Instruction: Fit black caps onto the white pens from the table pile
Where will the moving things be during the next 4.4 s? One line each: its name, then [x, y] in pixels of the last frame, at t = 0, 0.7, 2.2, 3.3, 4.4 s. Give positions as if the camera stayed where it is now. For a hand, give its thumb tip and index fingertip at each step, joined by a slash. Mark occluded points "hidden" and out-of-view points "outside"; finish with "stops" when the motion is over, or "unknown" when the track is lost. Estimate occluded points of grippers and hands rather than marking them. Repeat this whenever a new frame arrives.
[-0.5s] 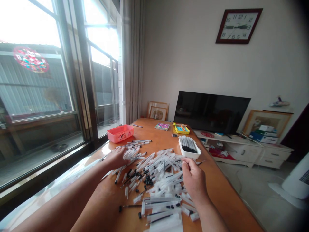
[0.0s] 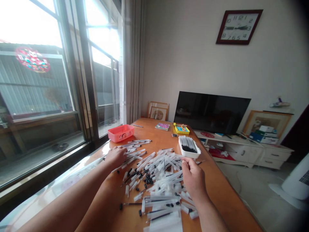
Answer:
white pen: hidden hidden [175, 166] [173, 167] [200, 163]
left hand: [126, 155]/[127, 155] [133, 155]/[133, 154] [173, 173]/[168, 176] [170, 172]/[167, 180] [168, 172]/[161, 180]
right hand: [184, 162]/[181, 160] [185, 161]/[181, 160] [185, 156]/[178, 160] [183, 156]/[178, 161] [201, 154]/[197, 161]

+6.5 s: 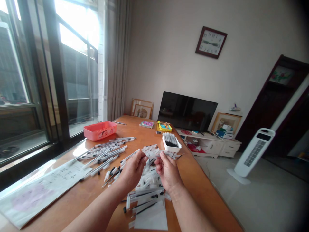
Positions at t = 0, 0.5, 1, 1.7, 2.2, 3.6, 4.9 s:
white pen: [154, 159] [154, 158] [155, 157] [155, 158] [154, 158] [181, 151] hidden
left hand: [148, 158]/[145, 164] [148, 155]/[146, 164] [148, 155]/[146, 165] [148, 156]/[146, 164] [146, 154]/[145, 167] [142, 165]/[141, 164] [124, 159]/[125, 160]
right hand: [162, 151]/[159, 157] [162, 151]/[158, 156] [162, 151]/[159, 156] [163, 151]/[159, 157] [162, 152]/[159, 158] [176, 149]/[174, 158] [163, 161]/[160, 157]

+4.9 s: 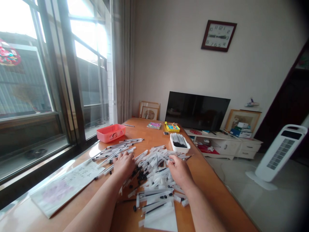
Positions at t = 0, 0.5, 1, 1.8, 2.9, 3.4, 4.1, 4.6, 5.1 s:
white pen: [140, 156] [142, 150] [165, 157] [167, 160] [163, 160] [158, 160] [165, 159] stops
left hand: [133, 159]/[134, 160] [135, 155]/[135, 157] [157, 163]/[155, 164] [165, 165]/[160, 173] [161, 162]/[162, 171] [155, 159]/[158, 167] [159, 160]/[156, 170] [155, 157]/[155, 168] [157, 159]/[156, 169]
right hand: [170, 161]/[168, 157] [169, 159]/[167, 157] [178, 148]/[172, 153] [175, 150]/[170, 158] [188, 148]/[183, 152] [166, 154]/[162, 158] [177, 149]/[172, 155] stops

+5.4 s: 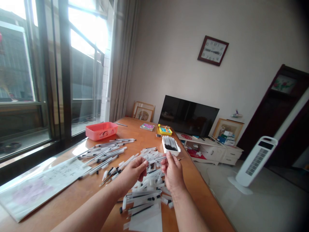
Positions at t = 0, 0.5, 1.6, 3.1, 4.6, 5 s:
white pen: [156, 159] [157, 160] [161, 160] [171, 159] [173, 157] hidden
white pen: hidden hidden hidden hidden [127, 153] [143, 157]
left hand: [149, 159]/[147, 170] [149, 159]/[147, 170] [148, 163]/[145, 168] [139, 168]/[140, 168] [125, 154]/[125, 156] [140, 159]/[141, 159]
right hand: [169, 151]/[164, 156] [170, 152]/[165, 157] [171, 151]/[167, 158] [181, 152]/[179, 151] [181, 152]/[176, 154] [172, 153]/[168, 156]

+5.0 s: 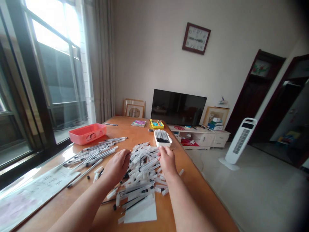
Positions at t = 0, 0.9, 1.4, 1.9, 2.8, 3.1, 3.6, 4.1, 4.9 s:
white pen: [132, 154] [141, 159] [141, 159] [141, 159] [141, 159] [141, 160] [140, 160] [145, 155] [146, 158]
left hand: [130, 156]/[131, 157] [138, 161]/[138, 166] [138, 162]/[138, 167] [138, 162]/[139, 166] [138, 162]/[138, 167] [137, 162]/[137, 167] [137, 162]/[136, 167] [135, 160]/[135, 161] [144, 161]/[142, 169]
right hand: [161, 145]/[158, 149] [145, 154]/[145, 162] [144, 155]/[147, 164] [145, 155]/[145, 161] [145, 155]/[146, 164] [145, 155]/[145, 160] [144, 154]/[144, 161] [155, 146]/[155, 152] [152, 147]/[150, 152]

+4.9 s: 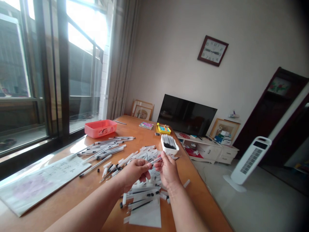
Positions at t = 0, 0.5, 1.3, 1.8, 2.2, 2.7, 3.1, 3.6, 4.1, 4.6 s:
white pen: [156, 161] [156, 161] [158, 158] [156, 158] [152, 161] [167, 153] [177, 149] [179, 149] [178, 148] [161, 162]
white pen: hidden hidden hidden hidden hidden hidden hidden hidden [114, 151] [128, 152]
left hand: [154, 163]/[151, 171] [153, 163]/[153, 171] [148, 160]/[147, 167] [151, 163]/[148, 162] [144, 156]/[141, 156] [132, 149]/[130, 149] [111, 155]/[108, 154] [108, 158]/[106, 157] [111, 155]/[113, 155] [129, 151]/[130, 153]
right hand: [162, 150]/[160, 156] [163, 151]/[159, 156] [168, 149]/[165, 154] [158, 153]/[155, 155] [156, 161]/[155, 152] [163, 152]/[160, 150] [175, 149]/[172, 145] [177, 149]/[174, 145] [174, 150]/[173, 145] [158, 163]/[157, 160]

